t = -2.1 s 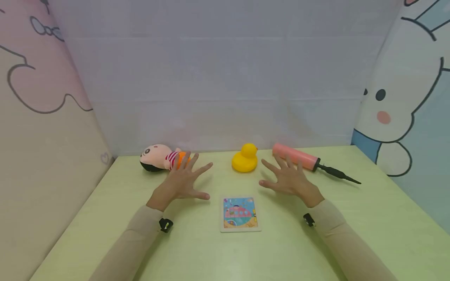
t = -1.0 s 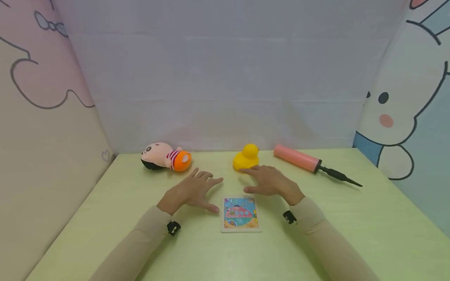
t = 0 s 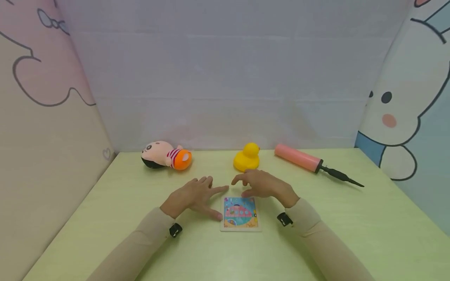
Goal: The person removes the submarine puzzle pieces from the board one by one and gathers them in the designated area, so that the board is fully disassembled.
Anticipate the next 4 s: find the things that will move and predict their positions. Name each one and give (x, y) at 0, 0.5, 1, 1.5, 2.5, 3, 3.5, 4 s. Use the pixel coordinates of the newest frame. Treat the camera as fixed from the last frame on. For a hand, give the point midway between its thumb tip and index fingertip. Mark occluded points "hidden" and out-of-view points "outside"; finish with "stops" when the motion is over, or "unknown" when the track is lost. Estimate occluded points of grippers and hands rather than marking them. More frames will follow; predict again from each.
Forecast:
blue corner puzzle piece with purple mark: (229, 201) (229, 201) (229, 201) (229, 201) (229, 201) (229, 199) (229, 198) (237, 196)
right hand: (237, 192) (231, 200) (227, 205) (228, 205) (229, 204) (228, 201) (229, 196) (237, 193)

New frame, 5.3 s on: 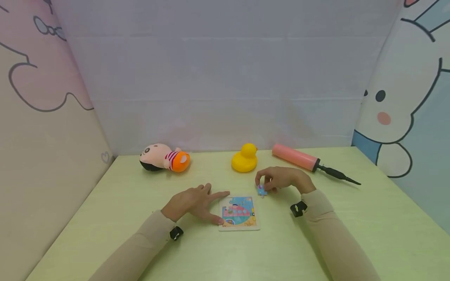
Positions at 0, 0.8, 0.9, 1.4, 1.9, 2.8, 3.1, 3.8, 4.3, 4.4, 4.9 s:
blue edge puzzle piece: (238, 201) (238, 201) (238, 201) (238, 201) (238, 201) (236, 200) (237, 199) (240, 197) (253, 193) (257, 191) (273, 190)
right hand: (260, 188) (263, 191) (262, 190) (252, 194) (238, 202) (233, 204) (234, 203) (239, 197) (251, 192) (254, 191) (268, 187)

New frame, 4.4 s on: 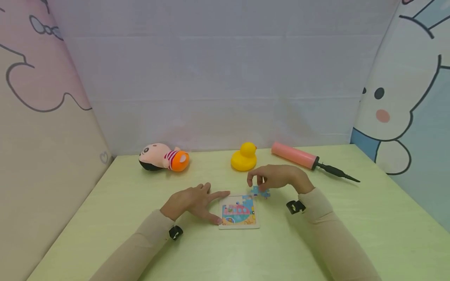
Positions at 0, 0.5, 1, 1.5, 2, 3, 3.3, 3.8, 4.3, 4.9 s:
blue edge puzzle piece: (257, 190) (273, 189) (277, 191) stops
right hand: (254, 190) (268, 186) (275, 190) (277, 190) (277, 191) (274, 190) (269, 188) (258, 191) (247, 202) (246, 203)

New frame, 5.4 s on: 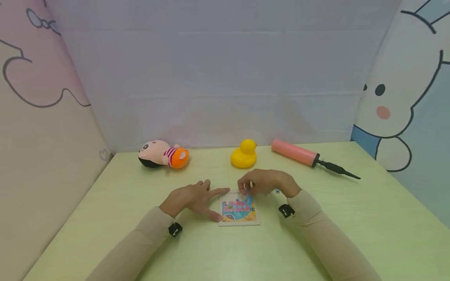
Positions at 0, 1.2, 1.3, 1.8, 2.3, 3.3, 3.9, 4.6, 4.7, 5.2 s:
light blue corner puzzle piece: (247, 197) (276, 185) (278, 185) (289, 188) (294, 191) stops
right hand: (246, 195) (270, 180) (272, 180) (284, 182) (288, 185) (282, 182) (268, 184) (252, 194) (249, 195) (237, 204)

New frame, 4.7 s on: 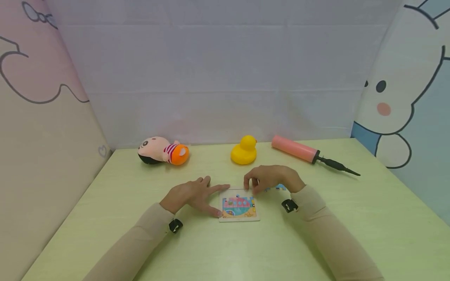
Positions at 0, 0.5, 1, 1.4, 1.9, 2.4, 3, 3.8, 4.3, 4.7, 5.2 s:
pink and blue submarine tail puzzle piece: (228, 203) (228, 203) (227, 203) (228, 203) (228, 201) (229, 201) (232, 201) (258, 199) (267, 198) stops
right hand: (249, 192) (237, 201) (231, 206) (230, 206) (230, 203) (230, 198) (231, 198) (262, 194) (269, 195) stops

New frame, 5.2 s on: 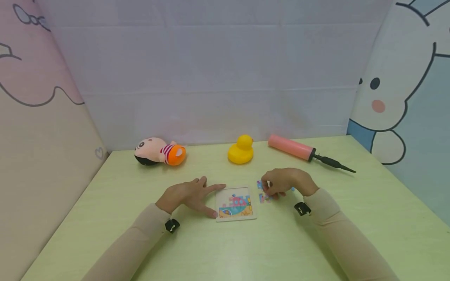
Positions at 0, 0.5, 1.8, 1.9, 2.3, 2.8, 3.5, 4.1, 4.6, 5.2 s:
pink submarine body puzzle piece: (236, 201) (236, 201) (236, 201) (236, 201) (235, 201) (237, 201) (237, 200) (237, 201) (244, 199) (258, 197)
right hand: (266, 195) (258, 194) (237, 203) (237, 203) (236, 203) (236, 202) (236, 199) (235, 196) (243, 194) (255, 189)

